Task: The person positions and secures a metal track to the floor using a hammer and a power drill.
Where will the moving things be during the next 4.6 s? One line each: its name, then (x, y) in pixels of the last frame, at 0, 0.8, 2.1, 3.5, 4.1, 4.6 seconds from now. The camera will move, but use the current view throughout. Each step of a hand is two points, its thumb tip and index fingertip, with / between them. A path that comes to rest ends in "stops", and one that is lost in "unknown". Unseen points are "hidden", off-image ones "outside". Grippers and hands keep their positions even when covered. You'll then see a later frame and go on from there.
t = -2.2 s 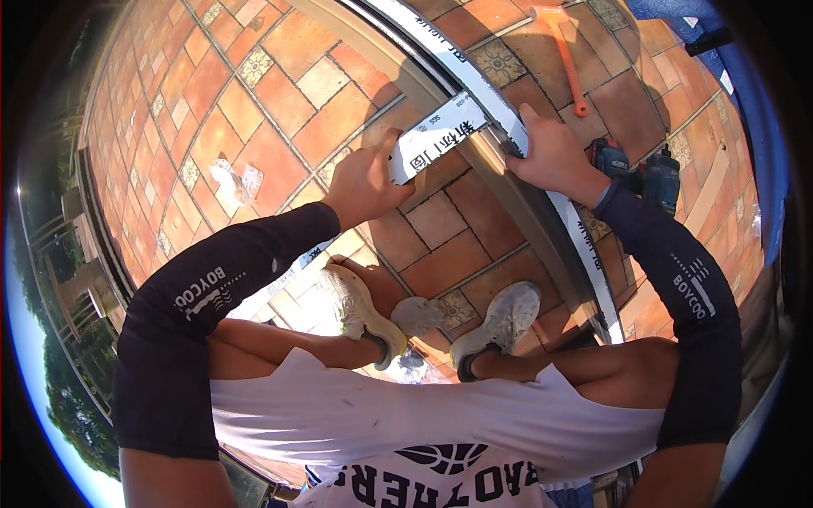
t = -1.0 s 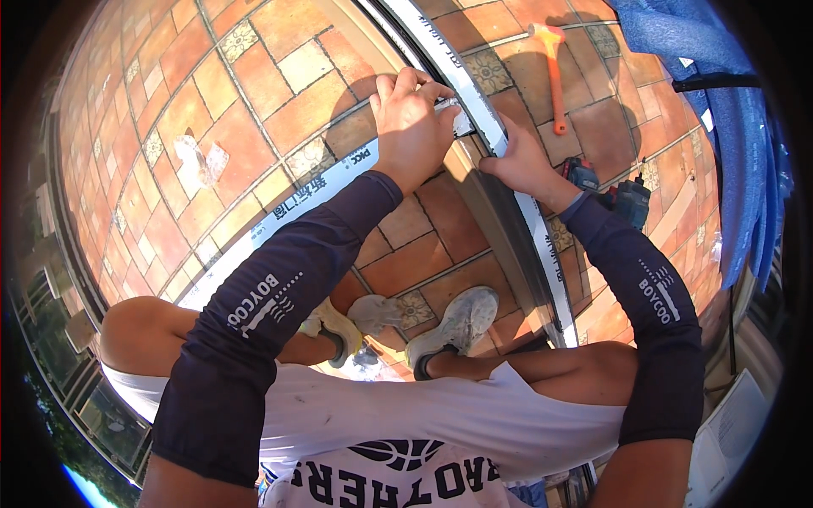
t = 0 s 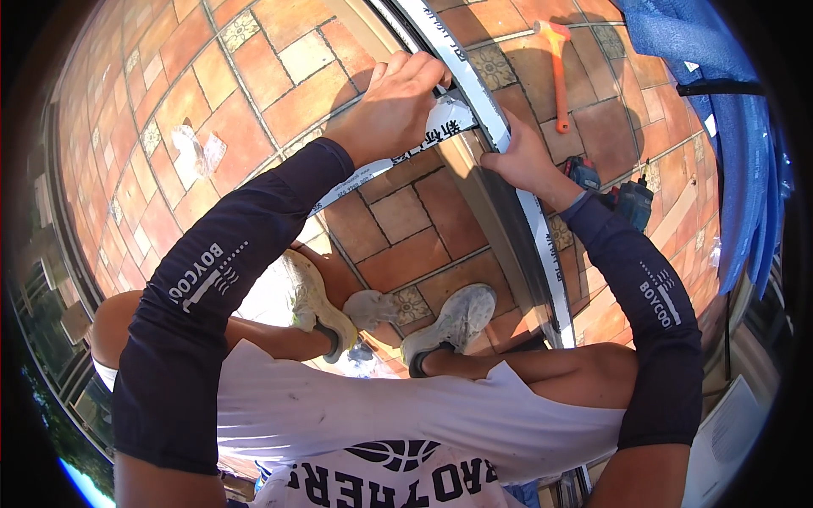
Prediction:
orange mallet: (559, 70) (559, 70) (559, 70) (557, 60) (535, 90) (536, 68)
metal crossbar with white printed film: (324, 199) (305, 211) (273, 241) (298, 188) (331, 172) (328, 177)
long metal track with white film: (479, 99) (481, 101) (506, 106) (464, 82) (467, 89) (461, 92)
left hand: (434, 102)/(441, 93) (437, 118)/(442, 120) (408, 151)/(447, 105) (434, 111)/(433, 25) (444, 120)/(431, 26) (440, 119)/(428, 26)
right hand: (482, 154)/(486, 111) (482, 156)/(486, 115) (526, 232)/(527, 215) (550, 72)/(549, 78) (567, 99)/(564, 115) (559, 80)/(556, 97)

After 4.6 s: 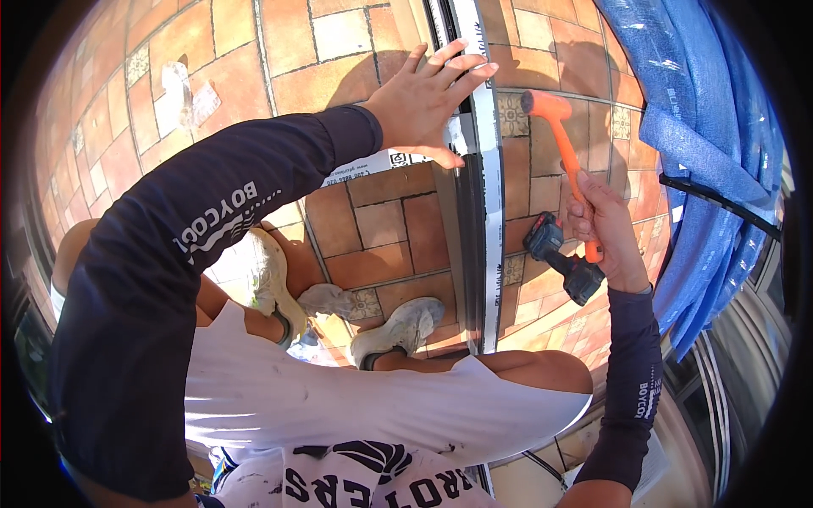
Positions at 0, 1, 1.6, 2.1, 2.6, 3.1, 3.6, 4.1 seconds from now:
orange mallet: (568, 155) (530, 161) (517, 163) (559, 179) (539, 426) (445, 390) (446, 403) (440, 402)
metal crossbar with white printed film: (333, 177) (291, 186) (263, 196) (268, 168) (328, 152) hidden hidden hidden
long metal track with white film: (483, 130) (485, 133) (486, 122) (479, 132) (457, 101) (461, 81) (470, 71) (473, 80)
gray metal frame rail with white film: hidden hidden hidden hidden (446, 411) (375, 403) (369, 415) (371, 409)
left hand: (458, 155)/(494, 68) (471, 115)/(496, 86) (381, 176)/(405, 115) (441, 135)/(505, 99) (429, 119)/(490, 99) (446, 95)/(505, 88) (452, 94)/(508, 85) (459, 92)/(516, 83)
right hand: (580, 171)/(569, 181) (537, 171)/(525, 173) (515, 174)/(509, 179) (553, 191)/(546, 196) (526, 423)/(518, 420) (410, 374)/(415, 386) (415, 392)/(416, 396) (417, 399)/(406, 392)

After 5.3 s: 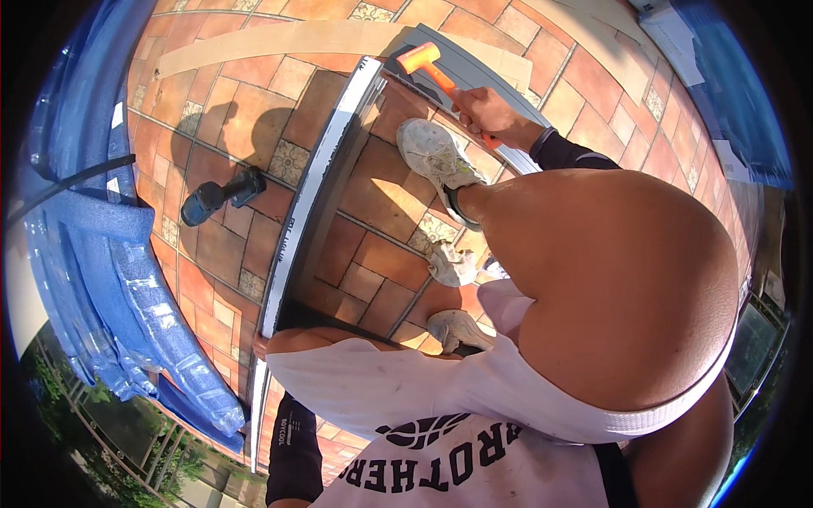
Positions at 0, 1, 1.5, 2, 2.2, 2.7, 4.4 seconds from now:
orange mallet: (442, 81) (446, 75) (278, 12) (221, 277) (213, 270) (250, 262) (266, 281)
metal crossbar with white printed film: hidden hidden (296, 323) (364, 350) (417, 368) (435, 368) (413, 364)
left hand: (280, 331)/(250, 331) (289, 338)/(260, 339) (293, 320)/(260, 324) (311, 327)/(273, 342) (335, 327)/(321, 333) (327, 323)/(308, 335) (327, 331)/(312, 339)
right hand: (444, 95)/(451, 119) (449, 86)/(459, 111) (346, 25)/(373, 37) (222, 289)/(221, 282) (225, 283)/(225, 280) (246, 269)/(250, 268) (265, 288)/(264, 287)

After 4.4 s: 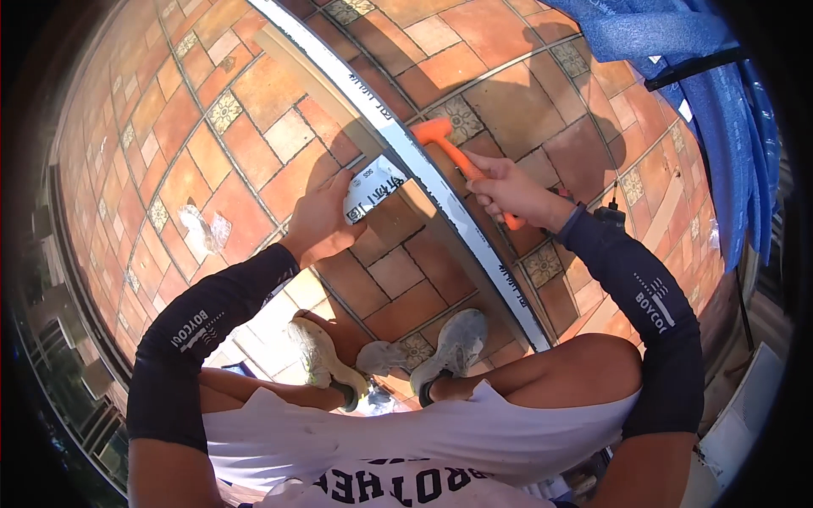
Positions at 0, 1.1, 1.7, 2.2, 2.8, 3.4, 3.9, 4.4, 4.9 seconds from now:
orange mallet: (460, 160) (470, 111) stops
metal crossbar with white printed film: (273, 292) (274, 295) (242, 312) (232, 330) (222, 337) (254, 281) stops
large clear bag of hardware: (377, 401) (377, 401) (377, 401) (377, 401) (278, 439) (189, 211) (301, 176) (560, 107) (526, 117)
blue card tag: hidden hidden hidden hidden hidden hidden (267, 185) (523, 120) (678, 99)
left hand: (362, 220)/(353, 181) (378, 215)/(359, 181) (324, 220)/(323, 165) (361, 427)/(357, 426) (309, 447)/(307, 448) (151, 295)/(135, 284) (227, 252)/(192, 200) (500, 92)/(543, 119) (437, 82)/(467, 84)
right hand: (470, 186)/(458, 156) (476, 196)/(470, 182) (337, 245)/(299, 212) (362, 228)/(327, 210) (364, 233)/(332, 206) (119, 222)/(181, 229) (365, 151)/(368, 183) (669, 89)/(701, 85) (720, 119)/(710, 114)

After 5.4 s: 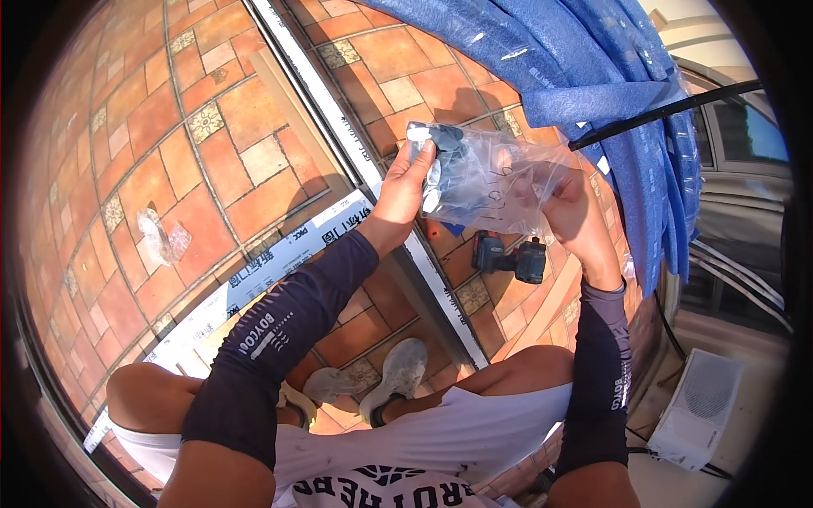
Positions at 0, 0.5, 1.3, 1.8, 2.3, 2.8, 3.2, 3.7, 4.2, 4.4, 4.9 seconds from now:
large clear bag of hardware: (483, 180) (489, 177) (497, 172) (476, 163) (463, 154) (458, 164) stops
small clear bag of screws: hidden hidden (562, 169) (578, 155) (541, 148) (504, 189) (482, 203) (452, 211) (445, 225) (441, 228) (439, 213)
left hand: (429, 142)/(441, 136) (432, 147)/(444, 134) (443, 174)/(458, 151) (426, 172)/(442, 161) (428, 147)/(402, 133) (511, 155)/(504, 177) (490, 178)/(488, 194) (454, 198)/(450, 197) (463, 200)/(446, 230) (452, 204)/(444, 229) (422, 216)/(410, 225)
right hand: (524, 185)/(516, 176) (521, 175)/(520, 172) (598, 146)/(577, 141) (618, 146)/(595, 136) (582, 141)/(565, 140) (505, 175)/(504, 178) (482, 191)/(486, 193) (474, 215)/(469, 221) (445, 218)/(448, 219) (440, 223)/(450, 226) (456, 195)/(462, 209)

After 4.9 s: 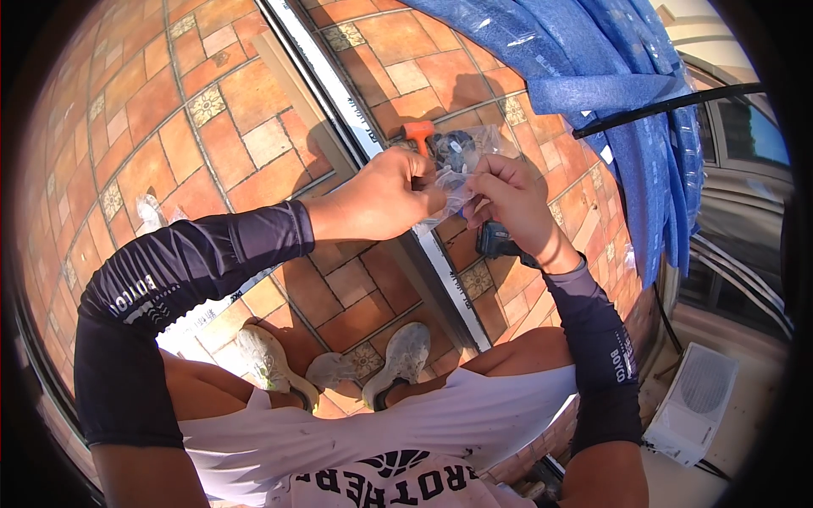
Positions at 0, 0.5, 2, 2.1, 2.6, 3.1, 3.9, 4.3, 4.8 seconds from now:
small clear bag of screws: (450, 196) (466, 192) (464, 175) (464, 172) (458, 161) (277, 149) (259, 175) (250, 189) (250, 189)
silver screw: hidden hidden hidden hidden hidden (458, 164) (498, 54) (516, 92) (388, 170)
silver screw: hidden hidden hidden hidden hidden (459, 169) (477, 82) (370, 107) (338, 193)
left hand: (432, 197)/(420, 206) (467, 187)/(437, 199) (444, 172)/(450, 158) (442, 173)/(450, 156) (427, 162)/(442, 143) (280, 153)/(271, 166) (479, 79)/(478, 97) (377, 116)/(363, 124) (344, 189)/(341, 190)
right hand: (467, 177)/(472, 192) (457, 189)/(444, 193) (466, 190)/(462, 190) (469, 190)/(466, 189) (488, 166)/(475, 165) (479, 153)/(475, 163) (487, 54)/(476, 72) (508, 66)/(498, 82) (405, 179)/(401, 179)

